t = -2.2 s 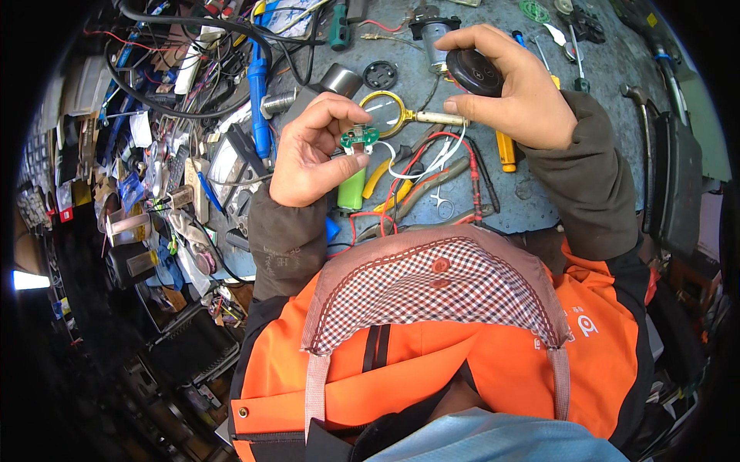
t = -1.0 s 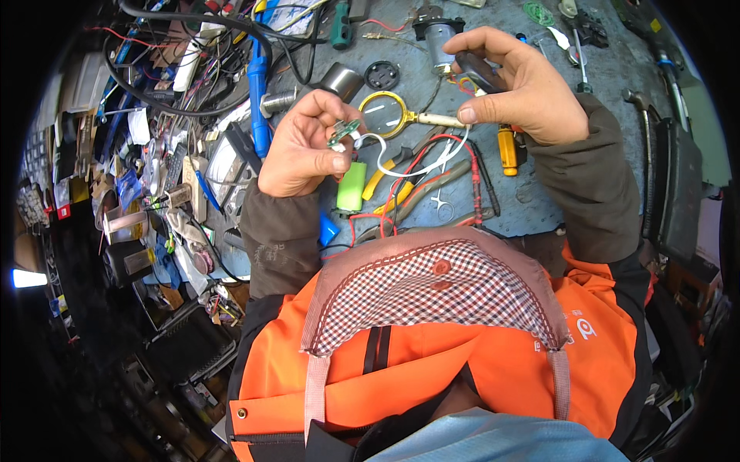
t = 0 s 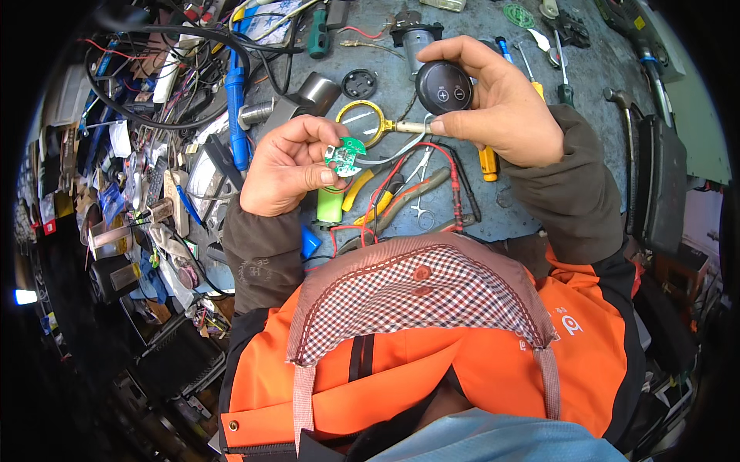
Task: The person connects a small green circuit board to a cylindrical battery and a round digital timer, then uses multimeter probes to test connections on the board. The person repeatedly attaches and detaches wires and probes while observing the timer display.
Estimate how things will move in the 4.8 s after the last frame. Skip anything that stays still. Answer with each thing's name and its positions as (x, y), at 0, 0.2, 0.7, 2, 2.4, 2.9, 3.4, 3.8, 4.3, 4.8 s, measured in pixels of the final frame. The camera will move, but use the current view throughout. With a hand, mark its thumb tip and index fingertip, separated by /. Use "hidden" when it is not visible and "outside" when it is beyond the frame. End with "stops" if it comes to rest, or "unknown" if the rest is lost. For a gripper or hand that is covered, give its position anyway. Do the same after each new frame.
small green circuit board: (345, 156) (344, 147) (345, 139) (330, 132) (330, 131) (331, 132) (330, 132) (330, 133) (330, 133) (329, 150)
round black digital timer: (444, 88) (447, 82) (448, 83) (438, 92) (439, 92) (435, 99) (436, 100) (435, 100) (435, 102) (441, 116)
left hand: (335, 178)/(334, 140) (334, 170)/(330, 134) (335, 154)/(330, 126) (337, 154)/(330, 117) (337, 156)/(330, 119) (337, 157)/(329, 119) (337, 157)/(330, 119) (336, 158)/(329, 120) (336, 159)/(329, 122) (335, 176)/(327, 141)
right hand: (435, 125)/(418, 59) (437, 119)/(423, 56) (439, 119)/(425, 55) (439, 111)/(412, 60) (442, 121)/(411, 66) (445, 129)/(406, 66) (439, 117)/(404, 70) (442, 118)/(404, 69) (441, 117)/(406, 77) (458, 142)/(415, 88)

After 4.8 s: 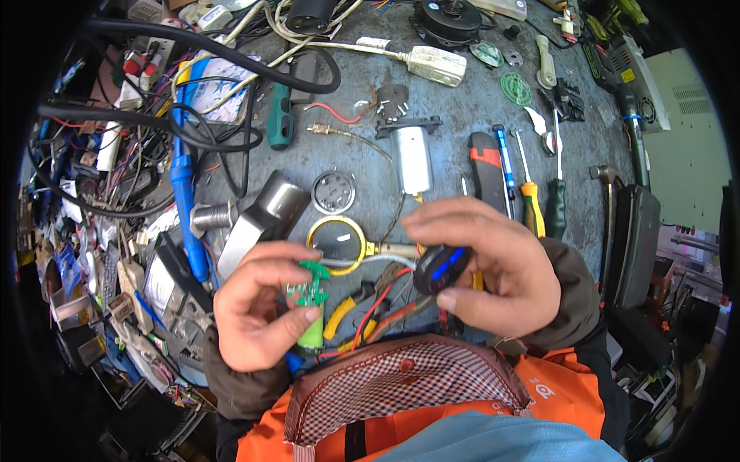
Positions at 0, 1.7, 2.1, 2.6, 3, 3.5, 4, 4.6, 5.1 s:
small green circuit board: (305, 286) (295, 254) (296, 255) (296, 255) stops
left hand: (316, 313)/(303, 281) (302, 279)/(289, 240) (304, 278)/(291, 239) unknown
right hand: (456, 291)/(414, 232) (451, 255)/(398, 202) (448, 259)/(398, 205) (450, 255)/(399, 206) (449, 255)/(398, 207) (451, 258)/(397, 204) (448, 255)/(400, 207) (445, 259)/(398, 208) (445, 255)/(405, 199)

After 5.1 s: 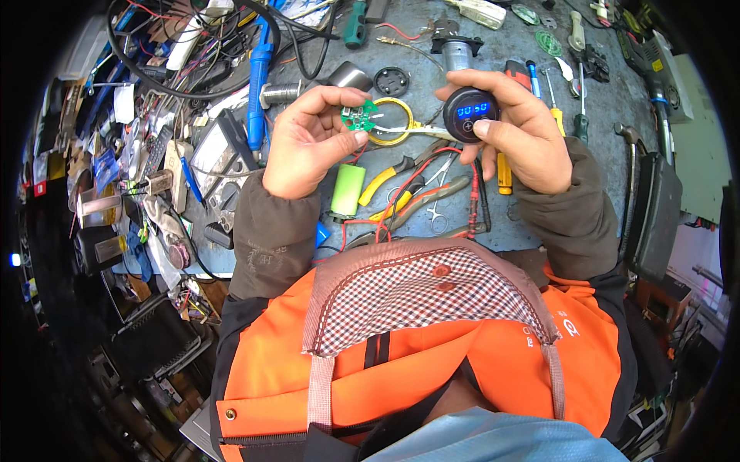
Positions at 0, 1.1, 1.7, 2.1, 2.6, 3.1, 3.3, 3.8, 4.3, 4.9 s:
small green circuit board: (360, 118) (340, 99) (342, 102) (331, 98) (346, 106) (345, 98) (347, 107) (352, 132) stops
round black digital timer: (471, 114) (502, 126) (496, 154) stops
left hand: (363, 138)/(360, 101) (338, 118)/(337, 76) (329, 120)/(341, 73) (320, 117)/(332, 71) (350, 130)/(346, 71) (353, 125)/(339, 70) (355, 125)/(344, 75) (340, 130)/(337, 66) (262, 163)/(253, 128) (302, 237)/(297, 219)
right hand: (481, 125)/(451, 77) (504, 137)/(472, 90) (533, 109)/(509, 73) (515, 105)/(495, 84) (521, 95)/(512, 78) (426, 142)/(404, 118) (421, 152)/(401, 129) (374, 144)/(350, 93) (381, 136)/(363, 102) (395, 113)/(384, 94)

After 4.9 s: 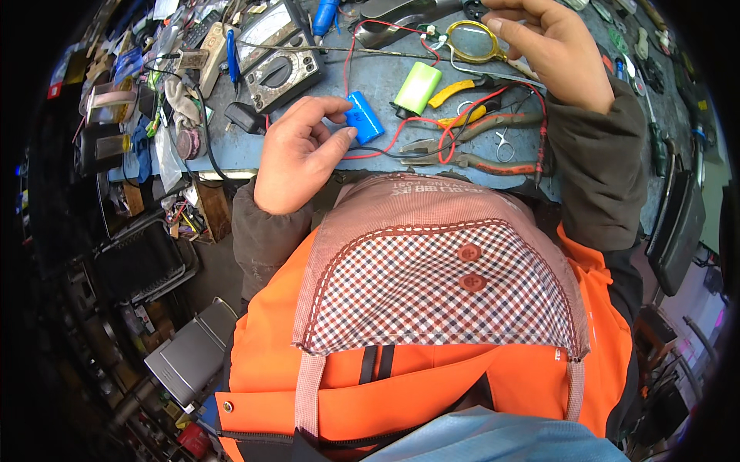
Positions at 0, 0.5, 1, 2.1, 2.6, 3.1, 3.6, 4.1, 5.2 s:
small green circuit board: (435, 36) (435, 36) (435, 36) (435, 36) (435, 36) (426, 26) (446, 26) (440, 18) (433, 18)
thin charging cable with metal plug: hidden hidden hidden hidden hidden outside outside outside (460, 10)
left hand: (346, 132)/(346, 110) (378, 83)/(378, 66) (377, 126)/(376, 110) (312, 98)/(309, 87) (336, 80)/(331, 62) (428, 37)/(416, 16) (443, 39)/(440, 15) (436, 20)/(424, 6) (435, 21)/(421, 3)
right hand: (493, 25)/(483, 9) (490, 17)/(484, 5) (515, 17)/(510, 5) (579, 27)/(576, 19) (538, 2)/outside outside outside outside (480, 8)/(477, 4)

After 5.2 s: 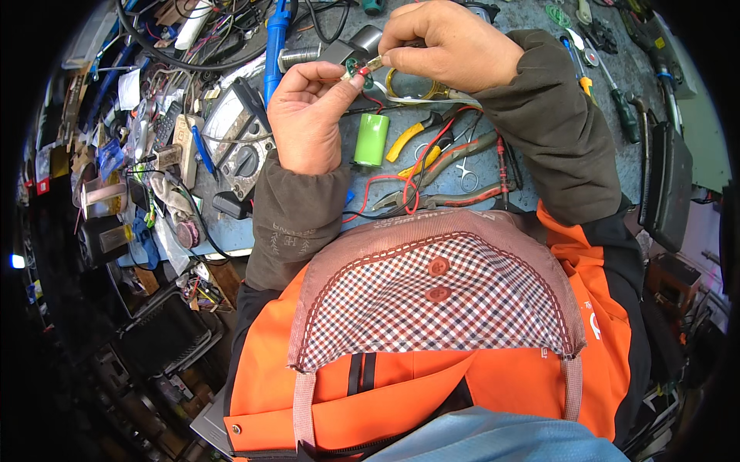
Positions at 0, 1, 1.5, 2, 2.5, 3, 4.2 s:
small green circuit board: (357, 73) (373, 82) (347, 77) (347, 77) (347, 77) (347, 77) hidden
red and black multimeter probes: (506, 159) (506, 159) (506, 159) (506, 159) (431, 122) (422, 102) (516, 152)
thin charging cable with metal plug: (376, 62) (383, 62) (382, 57) (386, 40) stops
left hand: (356, 82)/(339, 68) (354, 88)/(343, 62) (300, 132)/(289, 111) (275, 216)/(267, 202) (307, 211)/(304, 200) (274, 218)/(269, 215) (349, 47)/(349, 29)
right hand: (391, 57)/(389, 50) (404, 55)/(396, 49) (403, 58)/(392, 40) (417, 141)/(384, 122) (414, 118)/(395, 108) (417, 92)/(400, 83) (486, 127)/(480, 123)

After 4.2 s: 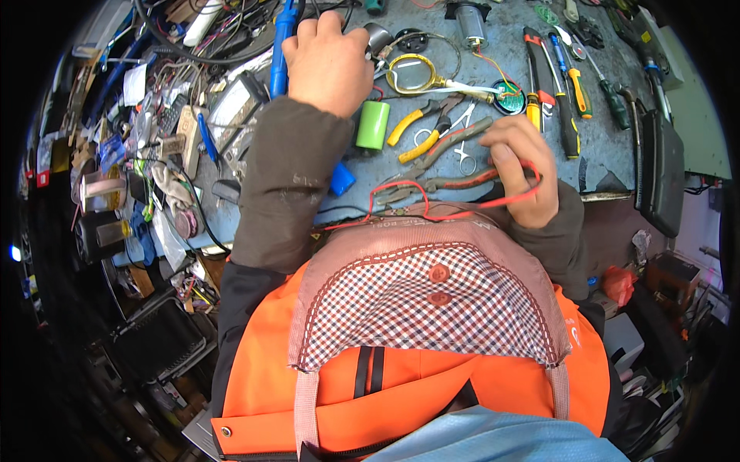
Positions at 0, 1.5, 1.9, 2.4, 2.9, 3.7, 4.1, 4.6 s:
red and black multimeter probes: (524, 171) (459, 59) (466, 57) (481, 51) (470, 77) (471, 85) stops
thin charging cable with metal plug: (386, 51) (386, 51) (386, 51) (412, 45) (427, 65) (428, 66) (420, 68) (417, 71)
left hand: (359, 59)/(360, 41) (395, 78)/(386, 60) (404, 81)/(387, 69) (406, 82)/(390, 33) (404, 87)/(398, 37) (412, 91)/(401, 40) (412, 95)/(403, 46) (413, 94)/(407, 52)
right hand: (495, 145)/(488, 140) (433, 51)/(430, 43) (449, 50)/(439, 35) (463, 49)/(448, 39) (459, 54)/(442, 52) (462, 69)/(441, 51) (469, 58)/(445, 60) (473, 60)/(450, 61)

